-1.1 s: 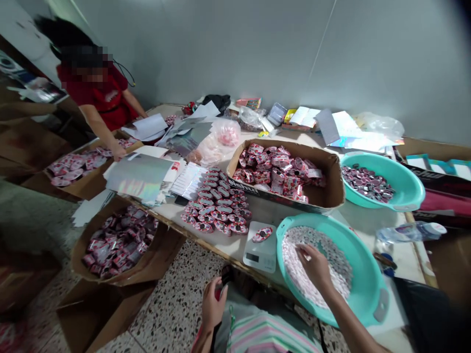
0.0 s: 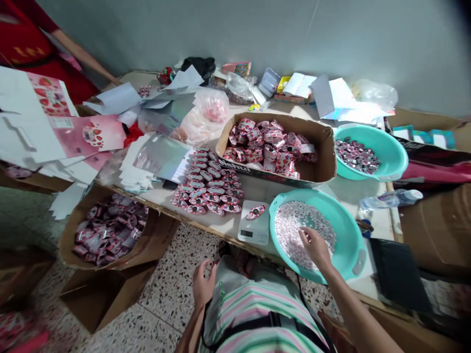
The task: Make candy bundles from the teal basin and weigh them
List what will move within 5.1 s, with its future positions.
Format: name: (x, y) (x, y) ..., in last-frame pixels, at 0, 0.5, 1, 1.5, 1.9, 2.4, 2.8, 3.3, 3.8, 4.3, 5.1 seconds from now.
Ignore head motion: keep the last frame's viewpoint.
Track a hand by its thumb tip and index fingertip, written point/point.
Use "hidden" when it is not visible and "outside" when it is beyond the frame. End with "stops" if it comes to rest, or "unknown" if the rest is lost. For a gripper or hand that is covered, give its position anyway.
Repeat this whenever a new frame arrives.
pink printed candy pouch: (255, 212) (255, 212) (255, 212) (255, 212) (255, 212) (255, 212) (255, 212) (255, 212) (255, 212) (259, 211) (214, 220)
left hand: (214, 266)/(210, 262) (222, 265)/(218, 260) (226, 269)/(223, 264) (219, 274)/(216, 270) (214, 266)/(212, 264) (208, 264)/(207, 262) (203, 265)/(203, 264) (201, 261)/(201, 259) (212, 256)/(211, 253) (267, 220)/(260, 206) (208, 225)/(216, 218)
right hand: (301, 232)/(299, 230) (286, 230)/(284, 227) (290, 232)/(288, 235) (306, 229)/(304, 228) (309, 230)/(311, 232) (265, 214)/(264, 217) (257, 207)/(255, 210) (280, 209)/(278, 211) (304, 229)/(301, 226) (309, 246)/(306, 241) (288, 236)/(287, 234)

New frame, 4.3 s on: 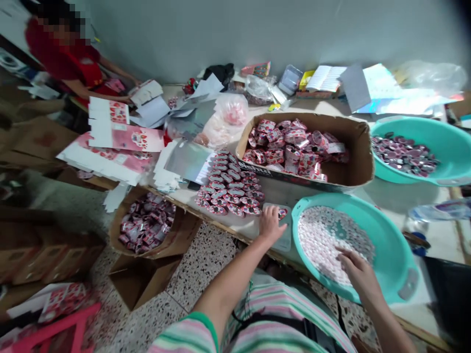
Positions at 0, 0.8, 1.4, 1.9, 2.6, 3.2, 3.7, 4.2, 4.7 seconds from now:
pink printed candy pouch: (279, 213) (233, 220) (233, 211) (251, 207) stops
pink printed candy pouch: hidden hidden hidden hidden (272, 151) (299, 219) (326, 253) (332, 249) (331, 242)
left hand: (288, 222)/(280, 208) (227, 224)/(236, 217) (235, 214)/(236, 206) (265, 152)/(264, 148) (269, 156)/(272, 147) (301, 227)/(300, 213) (327, 262)/(339, 249) (334, 258)/(342, 242) (333, 252)/(336, 242)
right hand: (337, 255)/(334, 249) (312, 242)/(310, 239) (317, 243)/(315, 242) (313, 212)/(315, 213) (305, 220)/(302, 228) (346, 231)/(346, 234) (365, 232)/(357, 238) (375, 231)/(359, 235) (382, 229)/(349, 229)

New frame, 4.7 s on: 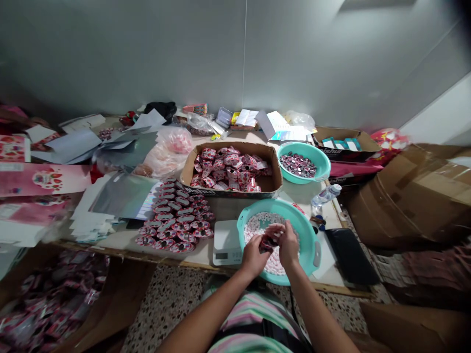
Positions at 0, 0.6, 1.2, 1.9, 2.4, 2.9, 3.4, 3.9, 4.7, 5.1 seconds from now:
pink printed candy pouch: (267, 243) (268, 244) (254, 244) (252, 245) (266, 249) (264, 247) (263, 246) (261, 239) (257, 241) (263, 245)
left hand: (270, 252)/(270, 242) (272, 253)/(272, 239) (258, 252)/(255, 238) (256, 253)/(253, 239) (266, 258)/(269, 242) (267, 254)/(269, 239) (268, 254)/(267, 238) (266, 249)/(261, 235) (257, 249)/(258, 233) (261, 253)/(265, 239)
right hand: (287, 221)/(272, 228) (284, 226)/(267, 229) (274, 240)/(273, 237) (275, 231)/(275, 243) (283, 225)/(281, 231) (281, 221)/(274, 233) (282, 221)/(270, 233) (275, 232)/(274, 238) (285, 226)/(283, 230) (278, 227)/(274, 226)

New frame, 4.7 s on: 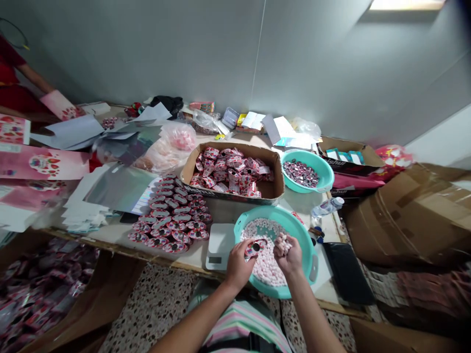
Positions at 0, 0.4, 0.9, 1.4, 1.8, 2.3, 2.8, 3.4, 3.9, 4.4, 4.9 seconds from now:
pink printed candy pouch: (255, 248) (260, 253) (262, 254) (258, 247) (255, 243) (207, 237) (225, 235) (225, 235) (225, 235) (223, 235) (221, 238)
left hand: (254, 257)/(256, 240) (258, 261)/(263, 247) (260, 262)/(264, 248) (259, 257)/(258, 243) (257, 252)/(254, 239) (211, 242)/(206, 233) (224, 242)/(224, 230) (189, 285)/(180, 276) (187, 296)/(182, 289) (225, 247)/(218, 231) (218, 243)/(221, 229)
right hand: (285, 236)/(283, 239) (278, 236)/(274, 235) (273, 229)/(272, 241) (298, 229)/(297, 241) (303, 235)/(302, 246) (284, 253)/(282, 255) (286, 266)/(285, 268) (274, 257)/(273, 261) (271, 258)/(271, 263) (272, 262)/(272, 266) (279, 264)/(277, 267)

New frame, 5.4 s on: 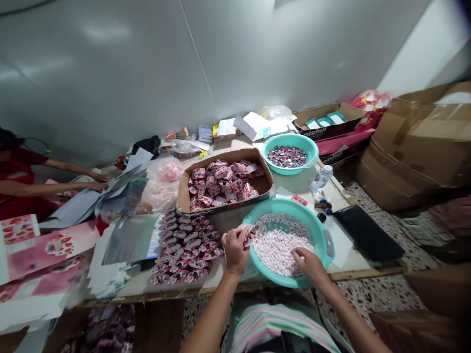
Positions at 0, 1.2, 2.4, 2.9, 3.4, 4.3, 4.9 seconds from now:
pink printed candy pouch: (247, 236) (248, 229) (224, 256) (235, 246) stops
left hand: (248, 239)/(249, 228) (253, 232)/(246, 224) (229, 260)/(222, 252) (239, 253)/(234, 242) (223, 279)/(212, 268) (221, 294)/(216, 288) (218, 312)/(213, 306)
right hand: (294, 252)/(293, 258) (292, 250)/(293, 259) (292, 256)/(293, 259) (293, 256)/(293, 258) (294, 257)/(294, 258) (272, 255)/(271, 252) (271, 251)/(272, 252)

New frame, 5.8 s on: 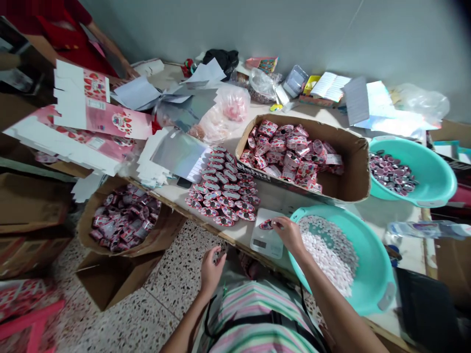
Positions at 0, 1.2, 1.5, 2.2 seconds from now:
left hand: (223, 255)/(221, 249) (240, 252)/(237, 245) (235, 254)/(232, 247) (278, 230)/(277, 220)
right hand: (274, 224)/(270, 222) (324, 245)/(321, 244) (316, 239)/(311, 235) (322, 263)/(322, 256)

